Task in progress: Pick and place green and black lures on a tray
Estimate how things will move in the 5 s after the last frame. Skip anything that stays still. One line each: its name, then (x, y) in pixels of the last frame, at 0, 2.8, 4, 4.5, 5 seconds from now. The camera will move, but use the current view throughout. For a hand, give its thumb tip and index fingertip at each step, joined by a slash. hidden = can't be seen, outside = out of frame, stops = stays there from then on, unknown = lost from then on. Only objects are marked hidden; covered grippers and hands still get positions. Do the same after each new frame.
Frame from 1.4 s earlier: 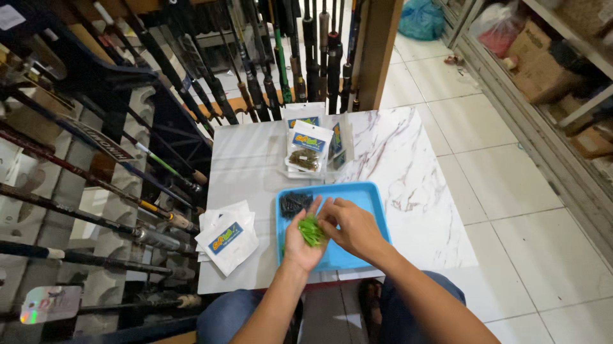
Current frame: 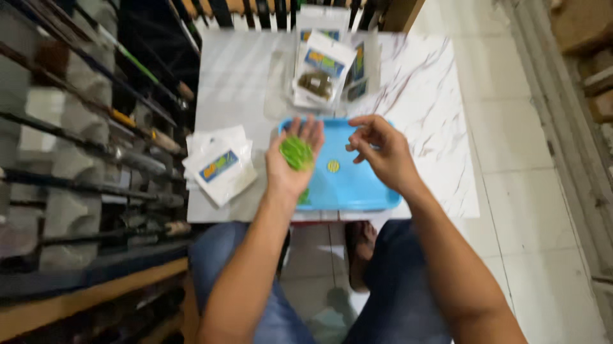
bunch of green soft lures: (296, 153) (292, 145) (315, 160) (290, 150) (290, 149)
single green soft lure: hidden hidden (343, 143) (327, 167) (327, 185)
left hand: (286, 130)/(298, 118) (281, 121)/(293, 106) (304, 139)/(318, 128) (278, 130)/(289, 117) (278, 130)/(289, 117)

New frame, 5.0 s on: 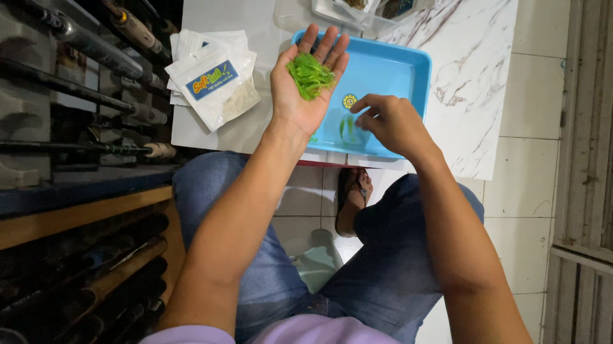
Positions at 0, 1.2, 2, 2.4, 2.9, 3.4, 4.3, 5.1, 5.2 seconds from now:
bunch of green soft lures: (309, 75) (337, 91) (320, 84) (317, 82) (324, 85) (347, 102) (320, 86) (338, 95) (345, 101)
single green soft lure: hidden hidden (362, 97) (354, 123) (352, 131) hidden hidden hidden hidden
single green soft lure: hidden hidden hidden hidden hidden (362, 97) (355, 122) hidden hidden
left hand: (298, 46)/(315, 28) (332, 60)/(358, 45) (308, 58)/(327, 45) (306, 56)/(325, 42) (313, 56)/(334, 43) (346, 71)/(372, 60) (312, 59)/(332, 44) (330, 65)/(357, 53) (341, 69)/(368, 59)
right hand: (364, 121)/(353, 114) (362, 100)/(366, 91) (374, 98)/(372, 99) (366, 130)/(365, 133) (368, 113)/(368, 111) (367, 96)/(371, 93) (364, 124)/(368, 126) (369, 95)/(373, 91) (364, 98)/(367, 86)

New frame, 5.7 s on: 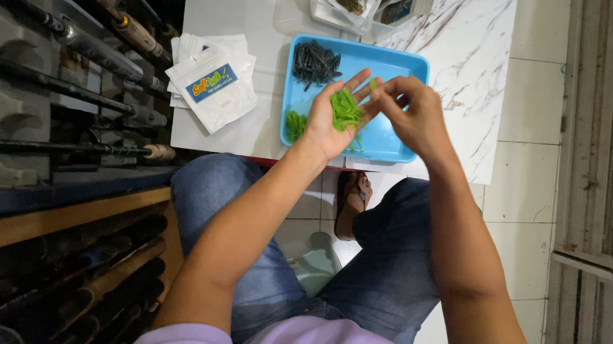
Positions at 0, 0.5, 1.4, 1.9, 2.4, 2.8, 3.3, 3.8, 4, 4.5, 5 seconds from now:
bunch of green soft lures: (345, 109) (322, 91) (345, 108) (340, 107) (321, 91) (321, 91) (342, 104) (346, 108) (330, 97) (319, 88) (337, 99)
single green soft lure: (373, 85) (353, 128) hidden hidden hidden hidden hidden hidden hidden hidden hidden
single green soft lure: hidden hidden (357, 110) (376, 84) (350, 121) hidden hidden hidden hidden hidden hidden
single green soft lure: hidden hidden hidden hidden hidden hidden hidden (371, 86) (373, 106) (349, 130) hidden
left hand: (344, 82)/(367, 70) (313, 63)/(336, 48) (345, 77)/(371, 67) (335, 79)/(359, 67) (311, 63)/(334, 49) (311, 62)/(335, 48) (340, 70)/(369, 62) (346, 74)/(373, 67) (322, 66)/(350, 54) (311, 57)/(334, 41) (332, 64)/(360, 54)
right hand: (371, 94)/(377, 98) (356, 127)/(368, 132) (359, 109)/(365, 104) (382, 92)/(385, 102) (359, 122)/(362, 125) (358, 139)/(371, 145) (358, 109)/(361, 99) (376, 89)/(377, 102) (375, 102)/(379, 118) (354, 127)/(364, 136) (360, 103)/(359, 93)

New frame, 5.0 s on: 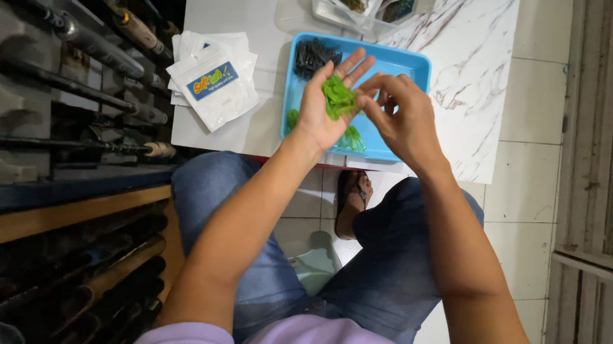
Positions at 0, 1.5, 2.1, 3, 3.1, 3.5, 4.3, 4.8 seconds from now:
bunch of green soft lures: (338, 97) (319, 84) (318, 85) (333, 93) (334, 95) (332, 94) (325, 86) (346, 101)
left hand: (333, 62)/(362, 52) (307, 57)/(329, 43) (308, 57)/(329, 43) (325, 64)/(353, 53) (327, 66)/(355, 55) (320, 69)/(345, 56) (312, 60)/(337, 46) (347, 71)/(374, 66)
right hand: (361, 100)/(360, 90) (359, 137)/(367, 141) (334, 127)/(342, 125) (350, 109)/(349, 100) (353, 106)/(352, 97) (374, 89)/(377, 93) (369, 118)/(380, 130) (365, 106)/(362, 91)

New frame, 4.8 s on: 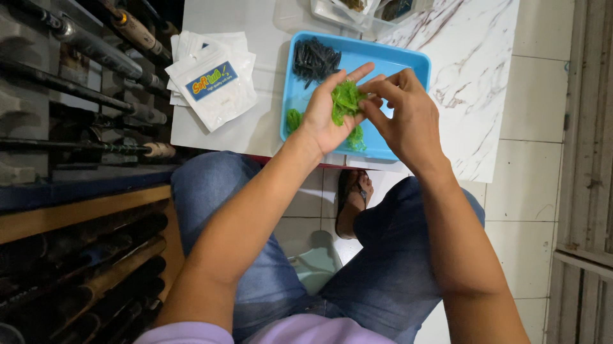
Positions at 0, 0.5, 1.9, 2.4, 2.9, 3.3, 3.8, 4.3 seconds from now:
bunch of green soft lures: (346, 100) (331, 89) (340, 95) (321, 85) (322, 85) (338, 94) (348, 100) (325, 89)
single green soft lure: hidden hidden (348, 103) (361, 105) (352, 130) hidden hidden hidden
left hand: (346, 70)/(373, 65) (324, 62)/(349, 51) (337, 66)/(364, 57) (309, 60)/(332, 45) (310, 60)/(334, 44) (331, 64)/(358, 53) (351, 71)/(379, 63) (316, 61)/(342, 48)
right hand: (364, 105)/(361, 90) (379, 105)/(372, 104) (355, 106)/(354, 100) (369, 107)/(372, 112) (352, 135)/(367, 146) (363, 101)/(369, 95) (369, 98)/(371, 100) (368, 107)/(373, 114)

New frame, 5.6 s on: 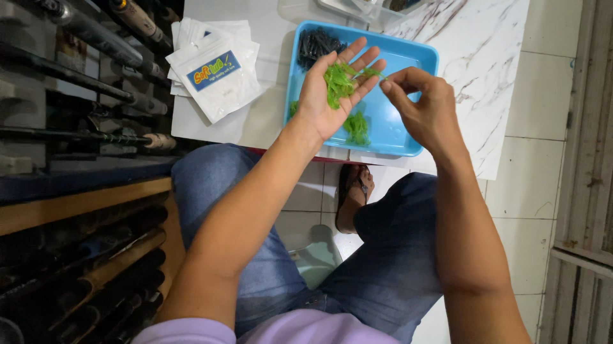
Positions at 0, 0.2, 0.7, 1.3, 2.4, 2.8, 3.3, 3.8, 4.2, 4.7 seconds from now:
bunch of green soft lures: (339, 83) (327, 75) (326, 76) (329, 77) (355, 98) (329, 82) (330, 80) (354, 93) (357, 96) (325, 80)
single green soft lure: (380, 80) (380, 87) (355, 117) hidden hidden hidden hidden hidden hidden hidden
single green soft lure: hidden hidden hidden hidden hidden hidden hidden hidden (371, 88) (367, 100)
left hand: (336, 52)/(363, 41) (319, 47)/(346, 32) (320, 46)/(345, 32) (323, 48)/(349, 34) (358, 68)/(385, 64) (322, 55)/(346, 41) (325, 50)/(348, 35) (359, 58)/(388, 51) (359, 63)/(387, 56) (317, 49)/(342, 34)
right hand: (384, 83)/(386, 92) (382, 90)/(386, 102) (357, 120)/(365, 122) (375, 104)/(381, 120) (377, 101)/(379, 99) (379, 92)/(387, 100) (368, 116)/(376, 134) (367, 98)/(372, 88) (379, 89)/(377, 92) (372, 103)/(376, 108)

